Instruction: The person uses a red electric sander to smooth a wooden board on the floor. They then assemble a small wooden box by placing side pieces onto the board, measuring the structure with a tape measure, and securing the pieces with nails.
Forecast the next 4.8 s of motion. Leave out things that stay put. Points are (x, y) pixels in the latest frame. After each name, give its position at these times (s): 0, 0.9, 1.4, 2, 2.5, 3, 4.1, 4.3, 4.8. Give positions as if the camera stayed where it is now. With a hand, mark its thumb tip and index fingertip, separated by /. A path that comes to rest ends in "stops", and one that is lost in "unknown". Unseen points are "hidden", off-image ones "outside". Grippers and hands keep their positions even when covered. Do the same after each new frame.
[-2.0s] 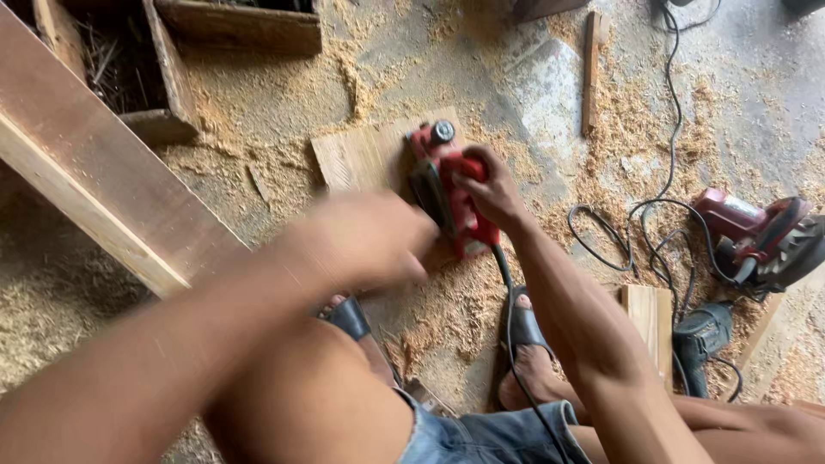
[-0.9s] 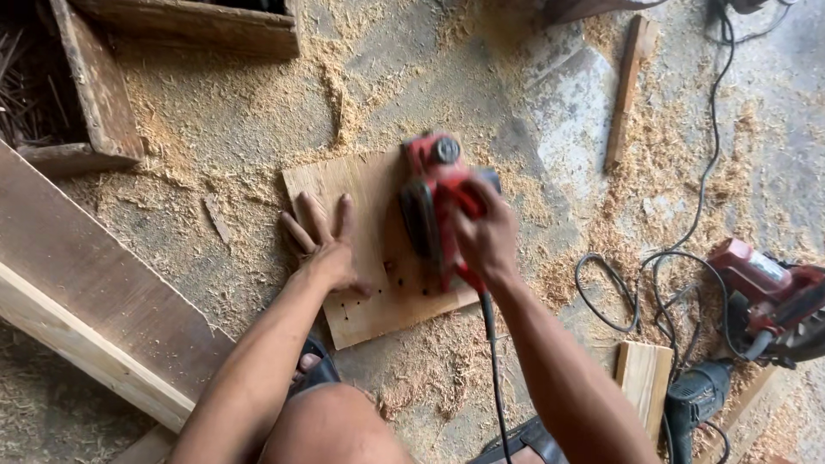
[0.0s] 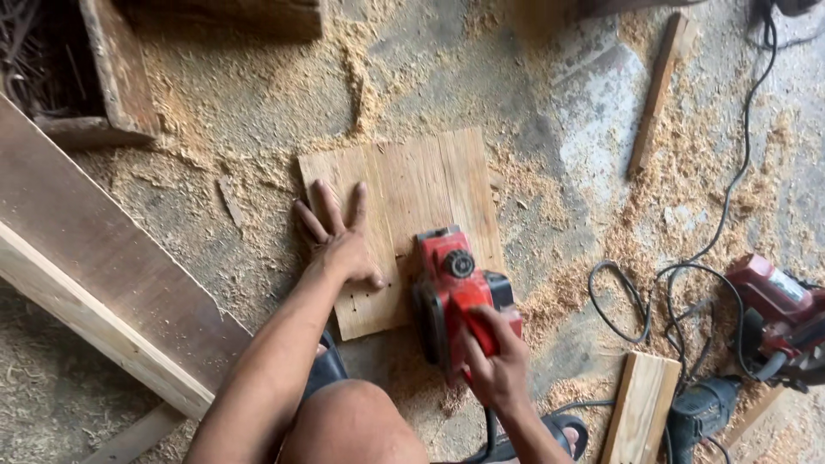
red electric planer: (464, 307) (461, 249) (466, 273) (470, 217) (481, 275) (466, 138) (483, 147) (504, 253) (513, 262)
right hand: (466, 340)/(470, 320) (471, 274)/(469, 250) (473, 303)/(477, 287) (485, 233)/(488, 212) (490, 302)/(498, 280) (484, 124)/(475, 108) (492, 136)/(496, 114) (519, 267)/(524, 245) (524, 282)/(530, 260)

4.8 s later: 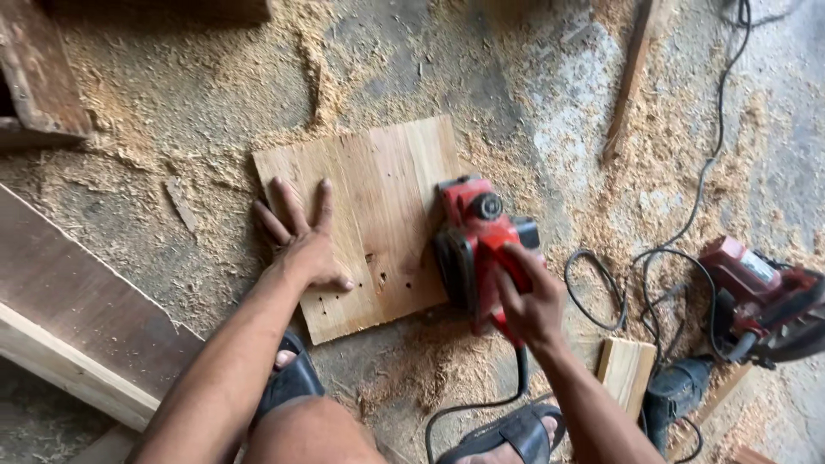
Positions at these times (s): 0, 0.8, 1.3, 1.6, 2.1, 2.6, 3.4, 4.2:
red electric planer: (487, 255) (439, 305) (395, 262) (350, 137) (392, 352) (359, 264) (400, 357) (362, 148)
left hand: (350, 300)/(323, 196) (337, 287)/(305, 196) (333, 286)/(269, 185) (326, 284)/(268, 186) (301, 274)/(245, 177) stops
right hand: (499, 276)/(505, 253) (434, 334)/(446, 308) (404, 285)/(399, 269) (354, 126)/(346, 107) (393, 401)/(400, 374) (362, 295)/(364, 275) (408, 409)/(415, 385) (371, 139)/(369, 112)

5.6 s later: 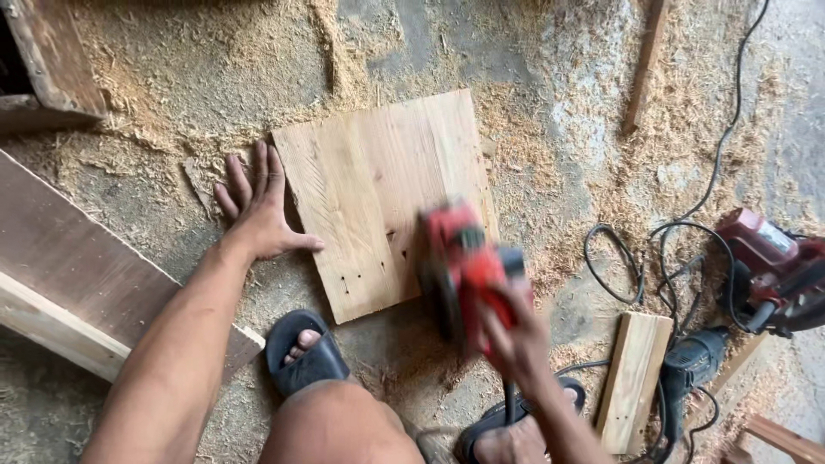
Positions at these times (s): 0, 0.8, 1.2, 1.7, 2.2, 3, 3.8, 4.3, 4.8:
red electric planer: (472, 278) (453, 78) (492, 305) (542, 421) (518, 378) (452, 204) (458, 240) (457, 214) (449, 82)
square wooden board: (387, 205) (393, 204) (409, 207) (442, 169) (392, 186) (377, 189) stops
left hand: (324, 256)/(269, 155) (329, 250)/(274, 153) (440, 164)/(423, 163) (481, 201)/(487, 140) (325, 164)/(296, 189) (366, 246)/(359, 137) (388, 248)/(356, 132) (387, 248)/(361, 136) (380, 250)/(358, 131)
right hand: (484, 316)/(488, 293) (467, 50)/(465, 32) (491, 342)/(495, 316) (548, 462)/(546, 426) (512, 411)/(524, 384) (447, 235)/(450, 208) (467, 277)/(480, 243) (472, 247)/(486, 218) (465, 73)/(479, 38)

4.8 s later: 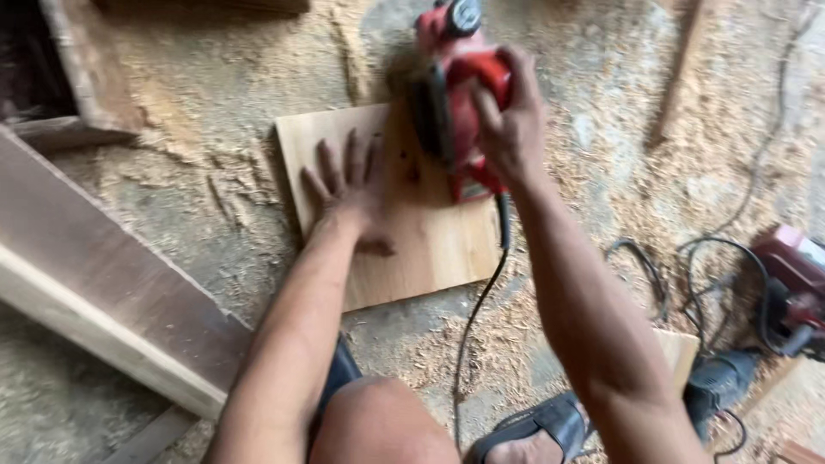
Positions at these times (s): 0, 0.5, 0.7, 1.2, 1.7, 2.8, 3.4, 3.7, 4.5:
red electric planer: (462, 103) (492, 334) (488, 285) (471, 111) (494, 237) (494, 137) (507, 288) (501, 185) (476, 233)
right hand: (478, 94)/(492, 60) (499, 389)/(525, 359) (502, 328)/(523, 299) (481, 104)/(515, 78) (507, 265)/(534, 231) (505, 127)/(534, 97) (522, 329)/(548, 300) (514, 198)/(544, 170) (484, 262)/(513, 232)

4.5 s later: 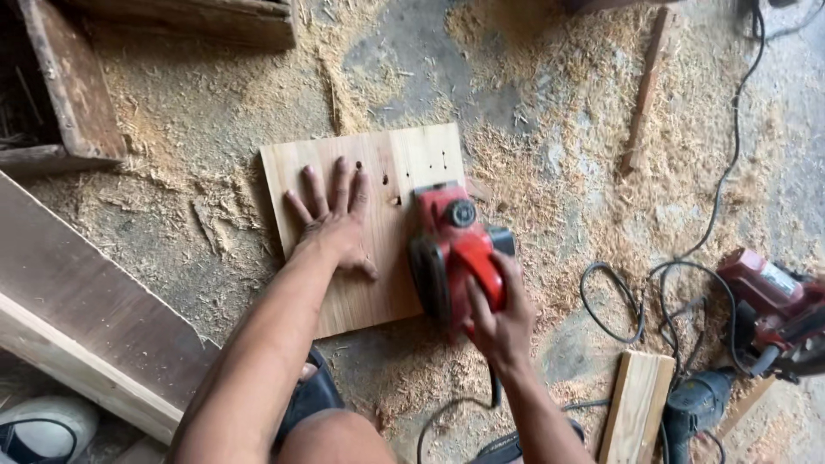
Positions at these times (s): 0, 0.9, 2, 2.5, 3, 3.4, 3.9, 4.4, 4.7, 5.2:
red electric planer: (459, 260) (422, 314) (403, 368) (378, 292) (354, 161) (367, 331) (350, 186) (404, 265) (449, 382) (530, 424)
square wooden board: (370, 229) (376, 233) (376, 239) (376, 234) (369, 234) (375, 229) (377, 236) (368, 234) (382, 237) (424, 225)
left hand: (376, 291)/(361, 184) (350, 315)/(283, 226) (330, 326)/(276, 236) (302, 326)/(279, 235) (308, 327)/(274, 234) (309, 321)/(275, 232) (304, 323)/(281, 237) (310, 227)/(281, 173) (375, 215)/(341, 137) (400, 224)/(384, 210)
right hand: (466, 289)/(495, 260) (432, 351)/(453, 316) (408, 414)/(420, 366) (388, 305)/(410, 273) (354, 131)/(376, 112) (380, 371)/(389, 332) (344, 176)/(366, 151) (412, 284)/(422, 271) (463, 403)/(466, 423) (536, 426)/(539, 435)

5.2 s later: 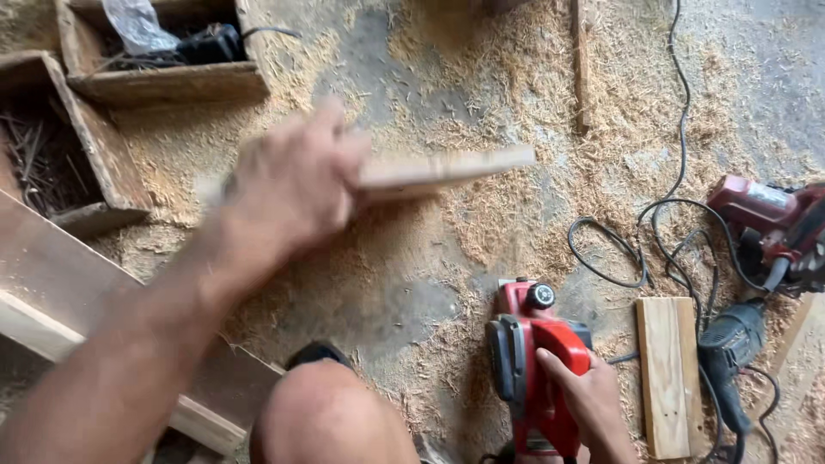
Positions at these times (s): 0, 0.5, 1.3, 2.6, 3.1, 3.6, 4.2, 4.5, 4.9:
red electric planer: (539, 363) (518, 350) (392, 236) (413, 275) (303, 154) (426, 314) (301, 188) (314, 202) (433, 325)
square wooden board: (374, 178) (357, 229) (355, 232) (372, 220) (353, 231) (368, 221) (365, 225) (372, 223) (365, 219)
left hand: (353, 180)/(338, 172) (405, 322)/(399, 289) (333, 253)/(259, 185) (327, 273)/(263, 216) (314, 267)/(255, 213) (322, 272)/(258, 213) (320, 276)/(261, 215) (328, 280)/(270, 218) (325, 278)/(257, 214)
right hand: (543, 362)/(551, 373) (516, 380)/(529, 386) (399, 257)/(411, 258) (426, 301)/(440, 300) (308, 141)/(323, 126) (450, 354)/(450, 311) (303, 185)/(314, 151) (323, 210)/(324, 178) (459, 366)/(458, 326)

